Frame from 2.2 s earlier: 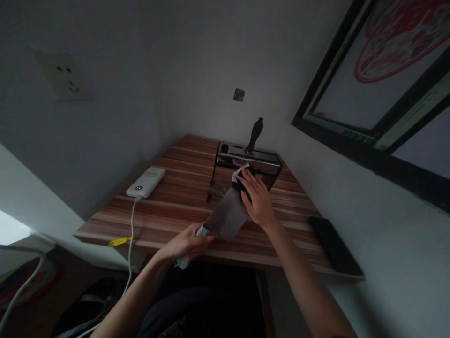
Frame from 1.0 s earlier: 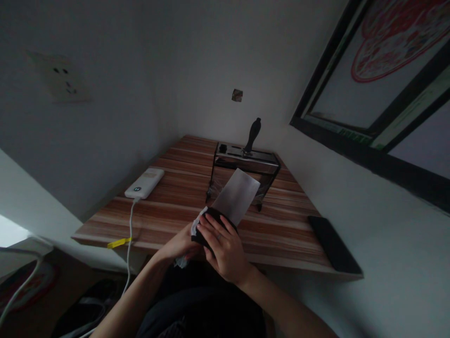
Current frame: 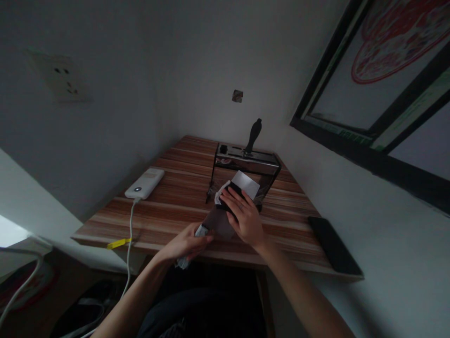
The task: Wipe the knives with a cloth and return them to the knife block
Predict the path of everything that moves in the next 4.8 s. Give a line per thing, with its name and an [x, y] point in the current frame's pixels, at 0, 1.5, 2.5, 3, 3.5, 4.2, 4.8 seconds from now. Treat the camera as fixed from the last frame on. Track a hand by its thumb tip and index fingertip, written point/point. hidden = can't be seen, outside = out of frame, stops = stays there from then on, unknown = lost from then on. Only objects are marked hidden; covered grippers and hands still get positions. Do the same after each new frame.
steel cleaver: [219, 222] [229, 205] [214, 225] [224, 218] [224, 220] [228, 204] [231, 204]
black and white cloth: [230, 194] [210, 223] [224, 202] [242, 178] [242, 181] [210, 223] [211, 223]
left hand: [214, 238]/[207, 240] [207, 244]/[211, 232] [213, 240]/[206, 241] [213, 242]/[206, 244] [212, 242]/[206, 243] [207, 243]/[212, 228] [212, 242]/[211, 237]
right hand: [228, 213]/[219, 196] [206, 245]/[196, 228] [224, 221]/[214, 204] [244, 192]/[235, 179] [242, 196]/[234, 183] [207, 244]/[196, 225] [211, 245]/[198, 226]

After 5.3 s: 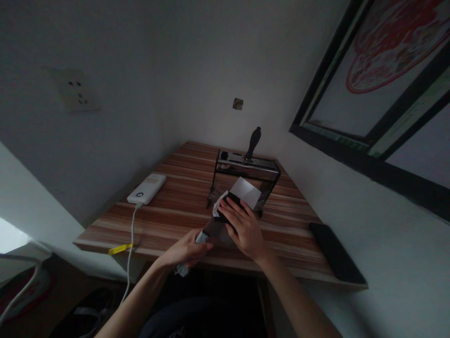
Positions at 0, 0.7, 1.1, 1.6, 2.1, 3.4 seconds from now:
steel cleaver: [219, 231] [224, 223] [222, 225] [231, 209] [234, 207] [227, 224]
black and white cloth: [226, 205] [243, 184] [238, 188] [212, 228] [214, 225] [252, 186]
left hand: [213, 245]/[208, 246] [214, 248]/[208, 248] [213, 247]/[205, 249] [209, 250]/[215, 233] [213, 247]/[205, 249] [216, 248]/[209, 250]
right hand: [227, 224]/[216, 208] [244, 198]/[236, 184] [238, 204]/[229, 191] [209, 250]/[197, 230] [215, 245]/[206, 222] [259, 194]/[251, 180]

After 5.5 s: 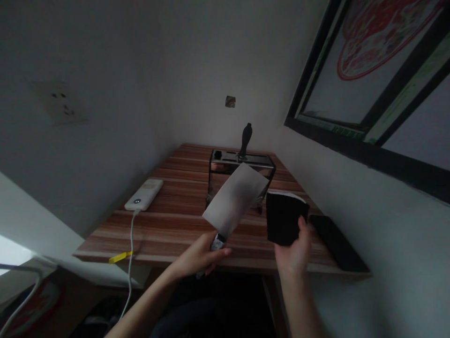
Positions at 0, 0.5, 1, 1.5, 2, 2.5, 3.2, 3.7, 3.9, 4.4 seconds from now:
steel cleaver: [229, 210] [236, 201] [231, 210] [232, 209] [242, 195] [229, 218] [222, 225] [229, 214] [231, 210] [238, 202]
black and white cloth: [286, 218] [223, 220] [215, 230] [216, 230] [229, 209] [248, 185] [236, 201] [214, 231] [214, 230] [223, 218]
left hand: [231, 251]/[221, 251] [225, 260]/[223, 255] [215, 265]/[220, 259] [219, 264]/[220, 260] [226, 259]/[224, 256] stops
right hand: [298, 220]/[296, 211] [224, 238]/[209, 220] [211, 251]/[198, 231] [209, 252]/[198, 232] [223, 227]/[214, 209] [243, 198]/[239, 184] [230, 214]/[221, 202] [201, 248]/[193, 230] [202, 248]/[194, 229] [214, 233]/[205, 220]

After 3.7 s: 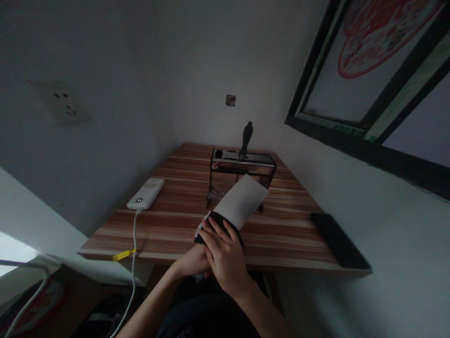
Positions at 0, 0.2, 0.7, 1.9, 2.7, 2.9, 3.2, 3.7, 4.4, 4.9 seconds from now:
steel cleaver: [230, 212] [232, 208] [239, 201] [230, 217] [233, 209] [234, 209] [235, 208] [222, 226] [231, 218] [221, 226]
black and white cloth: [216, 228] [216, 228] [224, 216] [249, 184] [215, 227] [216, 228] [218, 227] [234, 204] [250, 182] [235, 205]
right hand: [203, 245]/[196, 227] [204, 245]/[196, 227] [216, 231]/[207, 217] [247, 194]/[243, 180] [205, 245]/[196, 226] [206, 246]/[197, 227] [209, 245]/[199, 227] [227, 217]/[220, 204] [251, 190]/[246, 179] [227, 218]/[220, 206]

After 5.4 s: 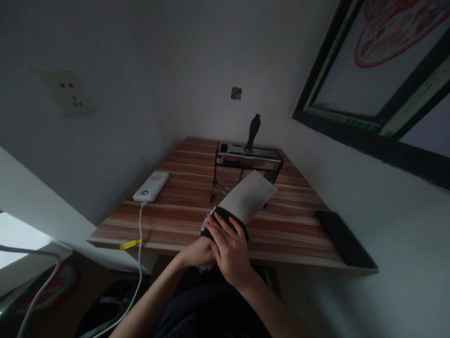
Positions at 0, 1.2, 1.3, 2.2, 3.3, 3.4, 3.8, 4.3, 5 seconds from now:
steel cleaver: [238, 205] [234, 212] [235, 212] [224, 220] [246, 193] [250, 187] [234, 212] [234, 211] [236, 206]
black and white cloth: [221, 223] [254, 179] [257, 177] [237, 202] [232, 206] [237, 200] [254, 177] [255, 175] [221, 224]
left hand: [219, 255]/[216, 260] [230, 253]/[225, 252] [231, 254]/[225, 252] [230, 252]/[228, 249] [228, 252]/[229, 248] [230, 251]/[229, 248] [231, 252]/[225, 251] [230, 253]/[225, 251] unknown
right hand: [212, 238]/[203, 223] [252, 191]/[245, 179] [256, 188]/[250, 175] [229, 213]/[222, 202] [224, 219]/[215, 208] [229, 212]/[221, 202] [250, 188]/[243, 178] [254, 185]/[249, 175] [213, 236]/[203, 219]

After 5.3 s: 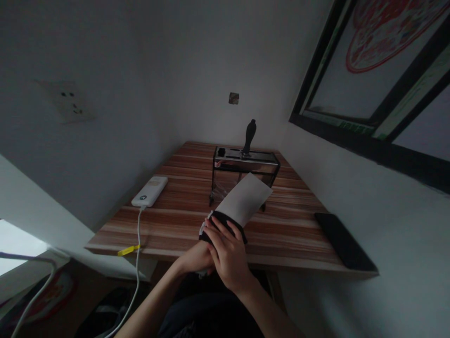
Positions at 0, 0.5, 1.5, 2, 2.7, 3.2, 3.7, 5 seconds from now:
steel cleaver: [236, 207] [237, 206] [232, 216] [231, 217] [236, 208] [236, 207] [244, 195] [231, 217]
black and white cloth: [219, 227] [222, 224] [253, 179] [251, 190] [220, 227] [220, 226] [234, 209] [249, 192]
left hand: [219, 259]/[219, 261] [221, 259]/[217, 264] [229, 257]/[224, 255] [229, 258]/[224, 255] [218, 262]/[217, 264] [219, 260]/[216, 264] [229, 255]/[228, 249] [229, 256]/[224, 255]
right hand: [211, 241]/[200, 225] [213, 239]/[203, 225] [252, 190]/[247, 178] [242, 202]/[235, 191] [209, 243]/[199, 225] [210, 244]/[202, 226] [223, 224]/[215, 209] [239, 204]/[233, 192]

